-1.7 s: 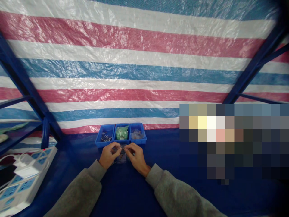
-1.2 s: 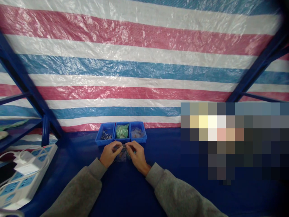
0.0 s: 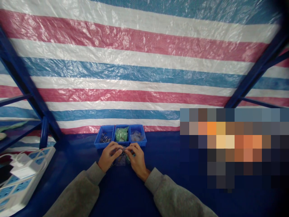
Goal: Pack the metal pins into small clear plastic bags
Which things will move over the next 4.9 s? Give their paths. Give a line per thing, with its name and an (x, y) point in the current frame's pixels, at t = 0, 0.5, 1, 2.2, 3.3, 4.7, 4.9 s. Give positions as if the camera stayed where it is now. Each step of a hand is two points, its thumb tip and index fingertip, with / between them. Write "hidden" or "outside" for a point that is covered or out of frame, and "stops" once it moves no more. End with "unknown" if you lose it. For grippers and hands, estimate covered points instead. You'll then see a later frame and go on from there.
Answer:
left hand: (121, 151)/(123, 149) (121, 151)/(122, 149) (119, 148)/(120, 148) (121, 149)/(120, 147) (120, 148)/(121, 145) (120, 149)/(120, 144) (120, 148)/(121, 146)

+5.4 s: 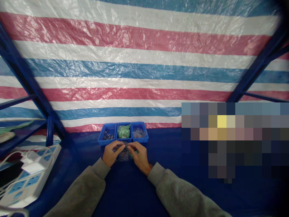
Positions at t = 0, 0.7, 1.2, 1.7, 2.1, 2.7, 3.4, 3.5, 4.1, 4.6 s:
small clear plastic bag: (126, 150) (125, 149) (126, 147) (125, 148) (125, 144) (135, 137) hidden hidden hidden hidden
left hand: (124, 147)/(124, 146) (123, 147)/(124, 145) (123, 146)/(123, 141) (122, 146)/(124, 145) (123, 145)/(122, 142) (120, 142)/(121, 143) (121, 146)/(122, 146) stops
right hand: (129, 148)/(127, 146) (130, 147)/(127, 146) (132, 146)/(129, 143) (130, 147)/(127, 147) (132, 147)/(128, 142) (137, 139)/(136, 141) (126, 151)/(129, 150) (127, 150)/(129, 150) (131, 145)/(130, 147) (130, 146)/(129, 147)

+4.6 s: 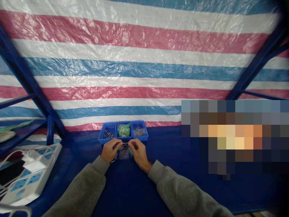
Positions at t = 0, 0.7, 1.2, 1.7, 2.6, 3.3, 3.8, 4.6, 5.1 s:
left hand: (122, 144)/(123, 145) (123, 146)/(123, 146) (122, 145)/(122, 148) (122, 145)/(123, 146) (122, 145)/(120, 150) (122, 145)/(121, 148) (121, 145)/(124, 142) (120, 144)/(124, 141) (119, 143)/(122, 138)
right hand: (130, 144)/(129, 145) (130, 144)/(128, 147) (129, 145)/(128, 150) (127, 147)/(126, 149) (128, 146)/(126, 149) (128, 146)/(127, 149) (130, 144)/(128, 151) (131, 143)/(129, 150) (130, 144)/(127, 146)

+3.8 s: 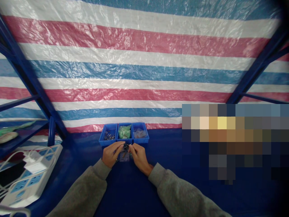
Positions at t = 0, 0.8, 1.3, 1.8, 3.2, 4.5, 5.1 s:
right hand: (131, 146)/(129, 153) (132, 145)/(130, 152) (131, 146)/(128, 147) (127, 150)/(125, 149) (130, 147)/(128, 152) (133, 145)/(129, 147) (127, 151)/(125, 151)

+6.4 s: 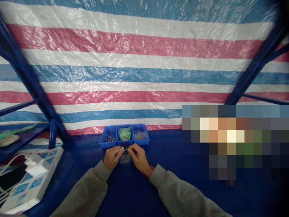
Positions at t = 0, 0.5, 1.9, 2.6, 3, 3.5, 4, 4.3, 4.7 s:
left hand: (123, 150)/(122, 157) (123, 149)/(124, 147) (125, 150)/(125, 150) (125, 150)/(124, 149) (124, 150)/(124, 148) (124, 149)/(126, 147) (123, 148)/(124, 146) (123, 149)/(124, 147) (124, 149)/(124, 143)
right hand: (130, 150)/(129, 152) (130, 149)/(129, 153) (132, 148)/(130, 151) (132, 148)/(130, 150) (131, 149)/(129, 151) (134, 147)/(131, 146) (131, 149)/(128, 149) (129, 150)/(127, 149) (132, 148)/(130, 149)

